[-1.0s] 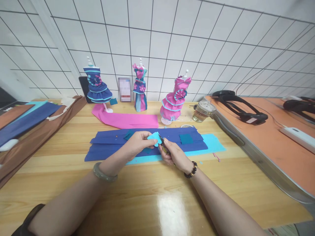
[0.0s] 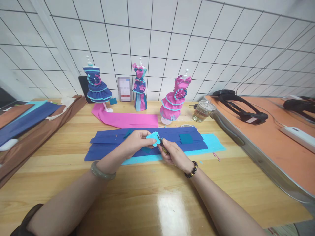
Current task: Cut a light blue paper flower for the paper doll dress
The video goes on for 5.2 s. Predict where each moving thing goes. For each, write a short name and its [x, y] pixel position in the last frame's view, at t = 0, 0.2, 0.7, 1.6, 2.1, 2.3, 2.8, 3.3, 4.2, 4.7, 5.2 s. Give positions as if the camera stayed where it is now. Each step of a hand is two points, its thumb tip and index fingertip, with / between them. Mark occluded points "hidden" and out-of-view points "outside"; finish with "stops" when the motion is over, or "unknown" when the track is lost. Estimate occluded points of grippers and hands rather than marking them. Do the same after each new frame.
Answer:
left hand: [157, 141]/[156, 143] [157, 142]/[156, 143] [156, 141]/[156, 142] [153, 136]/[152, 137] [153, 136]/[152, 137] [153, 137]/[152, 138] [153, 137]/[152, 138] [153, 136]/[153, 138] [155, 140]/[156, 132] [156, 141]/[156, 130] [156, 141]/[157, 129]

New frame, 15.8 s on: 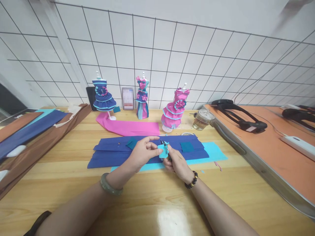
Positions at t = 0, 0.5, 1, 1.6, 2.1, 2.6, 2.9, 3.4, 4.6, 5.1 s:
light blue paper flower cutout: [164, 151] [164, 151] [164, 151] [164, 151] [162, 151] [160, 152] [160, 153] [156, 154] [159, 151] [159, 152]
black and gold thread snips: [169, 156] [168, 151] [168, 150] [168, 151] [167, 151] [166, 153] [166, 154] [169, 150] [175, 145] [174, 146]
left hand: [163, 151]/[160, 139] [163, 150]/[160, 139] [163, 150]/[160, 139] [163, 151]/[160, 139] [162, 151]/[160, 138] [159, 151]/[159, 137] [159, 152]/[159, 136] [155, 154]/[157, 136] [163, 153]/[160, 151] [162, 153]/[159, 155]
right hand: [168, 146]/[170, 161] [169, 145]/[171, 162] [169, 145]/[170, 161] [169, 146]/[170, 161] [168, 146]/[169, 160] [166, 147]/[169, 161] [167, 148]/[168, 162] [170, 144]/[163, 153] [164, 149]/[168, 142] [164, 149]/[167, 142]

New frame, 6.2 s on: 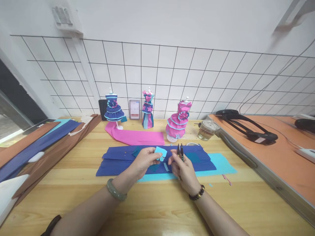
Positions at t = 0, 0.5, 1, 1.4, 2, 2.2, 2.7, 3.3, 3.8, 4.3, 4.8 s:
black and gold thread snips: [180, 154] [171, 166] [170, 168] [170, 167] [172, 167] [173, 167] [173, 165] [173, 165] [171, 163] [169, 164] [168, 166]
right hand: [174, 153]/[172, 152] [172, 155]/[164, 164] [171, 157]/[165, 165] [170, 157]/[165, 167] [173, 155]/[169, 171] [174, 155]/[169, 171] [174, 155]/[168, 168] [174, 155]/[169, 167] [173, 156]/[169, 166] [171, 158]/[169, 169] [169, 160]/[169, 172]

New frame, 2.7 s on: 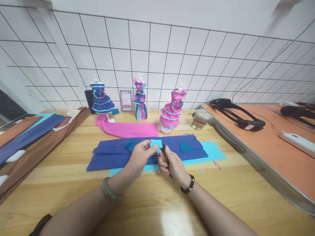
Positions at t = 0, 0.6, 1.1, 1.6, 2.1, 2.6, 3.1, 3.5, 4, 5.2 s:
black and gold thread snips: [165, 157] [166, 156] [164, 155] [162, 155] [161, 157] stops
left hand: [159, 146]/[158, 148] [160, 147]/[159, 148] [159, 146]/[159, 147] [155, 147]/[157, 148] [154, 149]/[154, 150] [153, 151]/[152, 152] stops
right hand: [167, 146]/[161, 159] [167, 146]/[162, 159] [166, 147]/[161, 158] [163, 150]/[161, 161] [161, 151]/[162, 164] [161, 153]/[160, 165] [161, 152]/[159, 164] [161, 153]/[160, 166] stops

